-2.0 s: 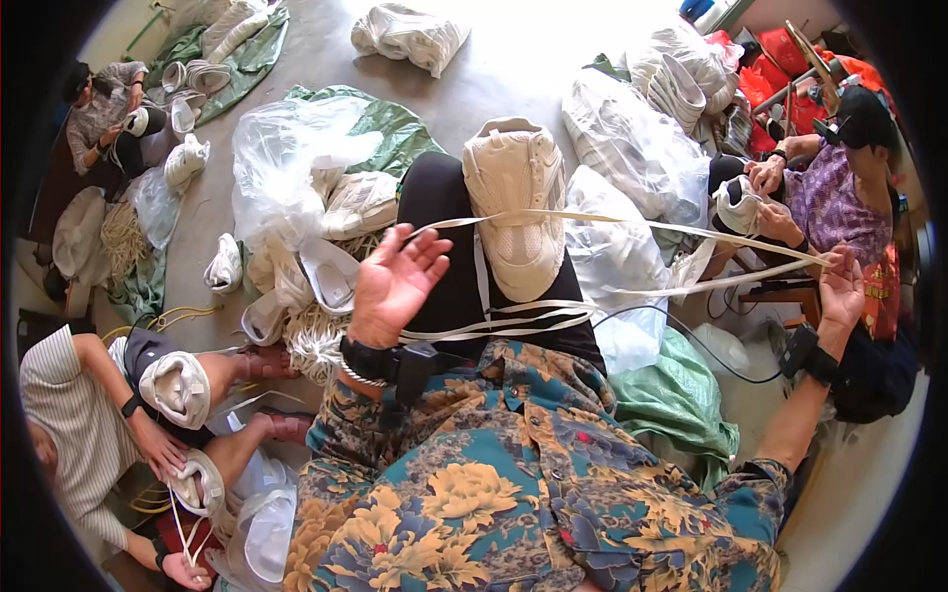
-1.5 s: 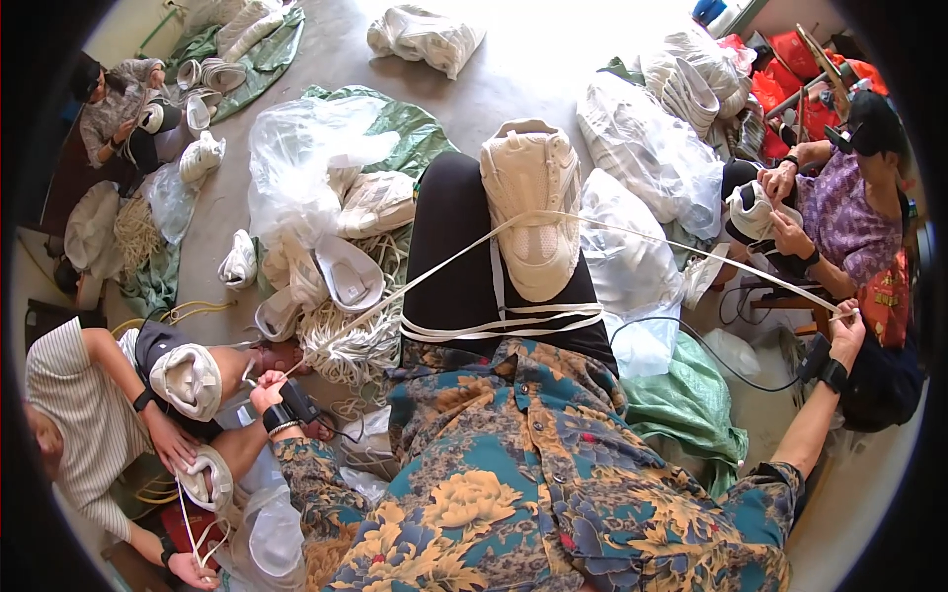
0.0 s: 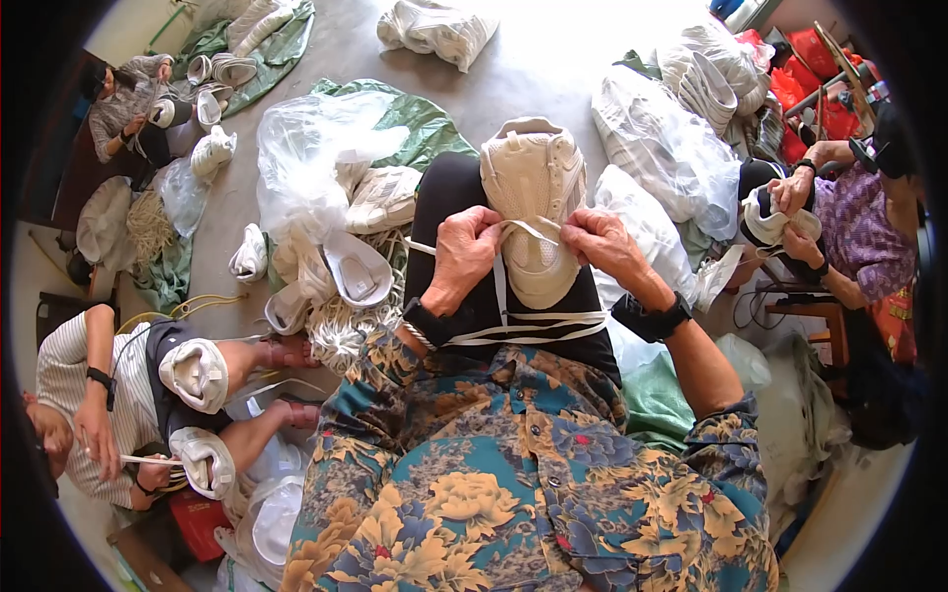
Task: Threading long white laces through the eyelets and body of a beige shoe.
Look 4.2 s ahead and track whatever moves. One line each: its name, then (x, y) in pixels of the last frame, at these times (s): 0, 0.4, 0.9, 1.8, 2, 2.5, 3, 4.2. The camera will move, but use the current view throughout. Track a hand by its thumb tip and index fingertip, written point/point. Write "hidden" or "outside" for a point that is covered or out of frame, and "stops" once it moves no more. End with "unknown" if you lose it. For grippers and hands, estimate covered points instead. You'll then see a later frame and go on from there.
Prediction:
beige shoe: (533, 207) (534, 208) (538, 205) (549, 195) (551, 204) (552, 208) (546, 206) (534, 213)
long white shoelace: (530, 225) (531, 225) (519, 221) (498, 240) (509, 234) (521, 229) (518, 227) (504, 232)
left hand: (500, 220)/(503, 224) (510, 226)/(510, 234) (436, 226)/(449, 231) (484, 241)/(487, 210) (491, 235)/(495, 232) (506, 226)/(507, 236) (504, 231)/(502, 238) (506, 233)/(504, 212)
right hand: (568, 224)/(567, 238) (568, 224)/(567, 240) (558, 214)/(564, 215) (500, 245)/(508, 254) (519, 211)/(520, 227) (527, 206)/(523, 218) (522, 212)/(517, 221) (521, 227)/(530, 221)

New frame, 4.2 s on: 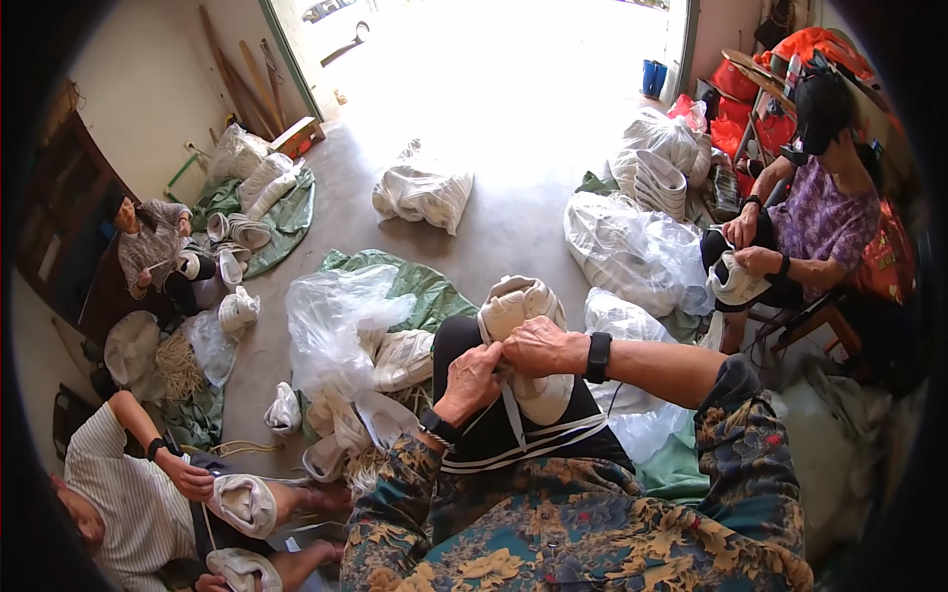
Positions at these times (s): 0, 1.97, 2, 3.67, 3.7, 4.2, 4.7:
long white shoelace: (504, 370) (530, 342) (529, 343) (541, 379) (540, 378) (539, 377) (523, 367)
left hand: (505, 370)/(501, 355) (532, 343)/(540, 347) (532, 344)/(541, 348) (532, 341)/(529, 338) (532, 341)/(529, 339) (530, 351)/(528, 328) (487, 344)/(494, 332)
right hand: (516, 363)/(522, 357) (558, 350)/(554, 348) (558, 350)/(554, 347) (545, 343)/(543, 332) (544, 339)/(542, 327) (536, 329)/(540, 326) (529, 311)/(527, 316)

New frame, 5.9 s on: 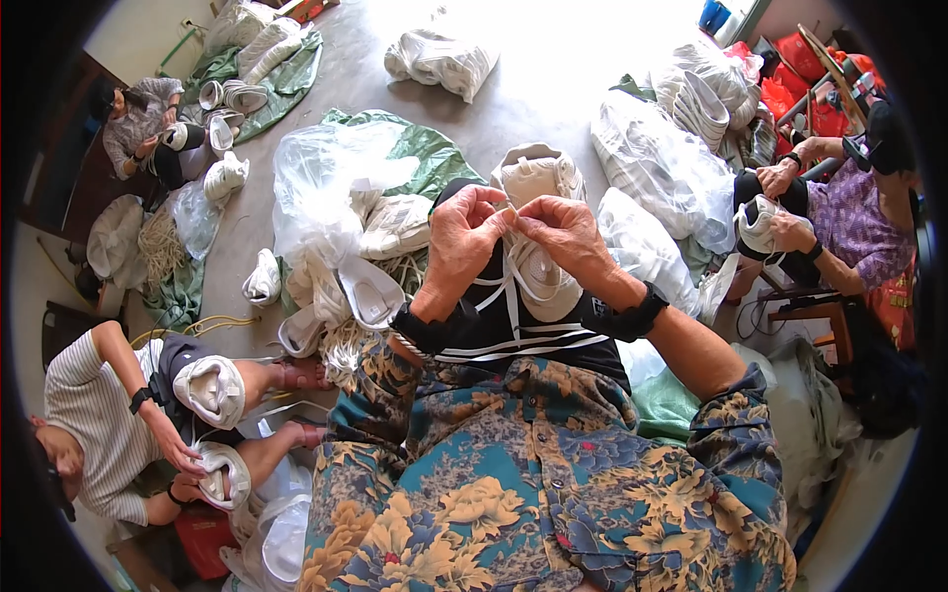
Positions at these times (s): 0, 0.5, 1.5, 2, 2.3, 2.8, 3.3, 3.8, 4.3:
long white shoelace: (517, 252) (520, 251) (542, 236) (567, 217) (554, 225) (536, 239) (522, 245) (514, 184) (534, 210)
left hand: (508, 208)/(501, 196) (500, 197)/(503, 200) (476, 193)/(479, 188) (565, 319)/(580, 292) (531, 206)/(516, 177) (475, 130)/(494, 150) (573, 300)/(569, 298) (574, 303)/(577, 298) (514, 243)/(511, 251)
right hand: (519, 220)/(517, 223) (524, 220)/(516, 229) (530, 174)/(526, 186) (688, 123)/(669, 122) unknown

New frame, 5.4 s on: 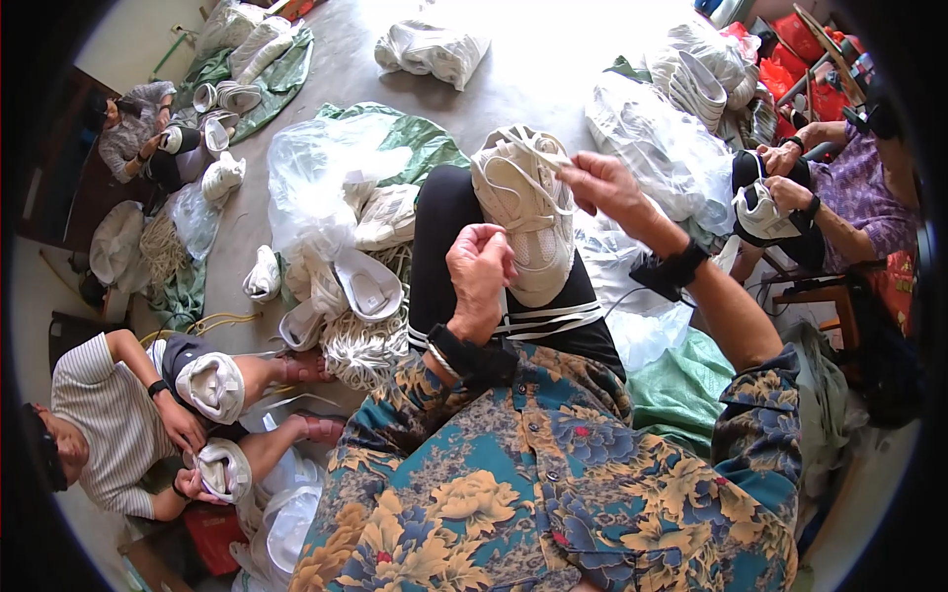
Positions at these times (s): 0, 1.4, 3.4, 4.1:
long white shoelace: (533, 200) (474, 201) (518, 218) (526, 215)
left hand: (501, 239)/(504, 238) (388, 71)/(432, 94) (302, 351)/(305, 360) (495, 220)/(497, 229)
right hand: (561, 169)/(563, 187) (524, 206)/(502, 187) (760, 269)/(755, 265) (570, 206)/(566, 218)

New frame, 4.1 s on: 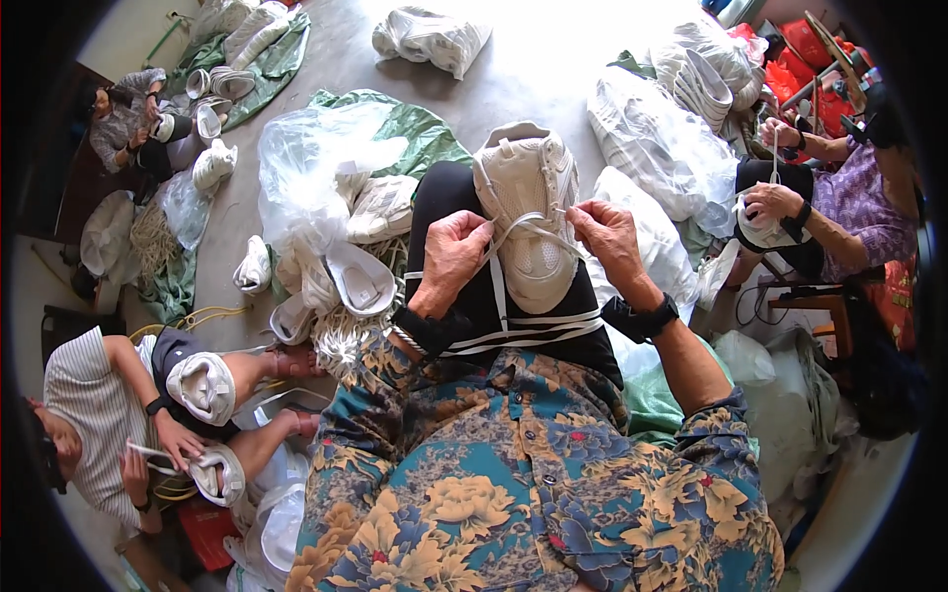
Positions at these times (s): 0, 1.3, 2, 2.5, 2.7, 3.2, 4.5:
beige shoe: (530, 215) (528, 219) (510, 223) (522, 228) (522, 228) (522, 228) (526, 220)
long white shoelace: (529, 223) (517, 225) (501, 230) (513, 233) (513, 233) (513, 233) (531, 226)
left hand: (494, 221)/(495, 231) (489, 225)/(506, 199) (491, 218)/(500, 198) (407, 91)/(411, 78) (368, 97)/(373, 87) (399, 111)/(401, 115) (510, 220)/(515, 212)
right hand: (572, 209)/(568, 221) (527, 192)/(533, 191) (535, 183)/(531, 179) (410, 297)/(399, 255) (378, 307)/(372, 304) (350, 384)/(310, 357) (561, 192)/(542, 183)

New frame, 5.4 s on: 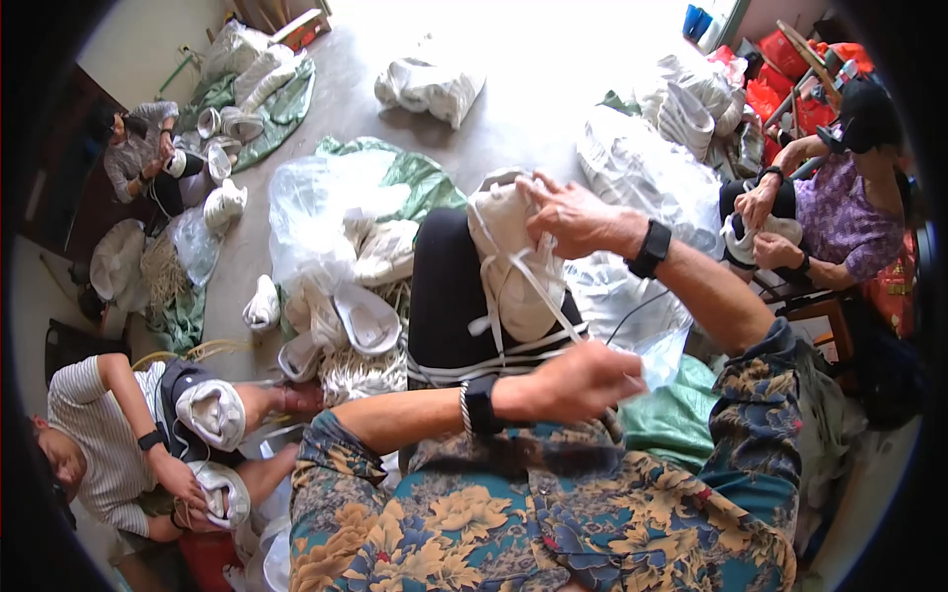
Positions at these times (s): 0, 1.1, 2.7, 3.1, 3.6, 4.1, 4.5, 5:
long white shoelace: (521, 266) (470, 264) (504, 253) (513, 242) (520, 240) (522, 239) (517, 250) (515, 247)
left hand: (635, 386)/(627, 386) (354, 270)/(361, 274) (505, 285)/(497, 279) (484, 267)/(478, 268) (485, 261)/(481, 259) (495, 253)/(494, 243) stops
right hand: (562, 240)/(539, 244) (511, 240)/(498, 231) (526, 243)/(532, 236) (569, 197)/(566, 203) (650, 155)/(647, 165) (610, 192)/(601, 188) (550, 253)/(544, 245) (549, 244)/(543, 237)

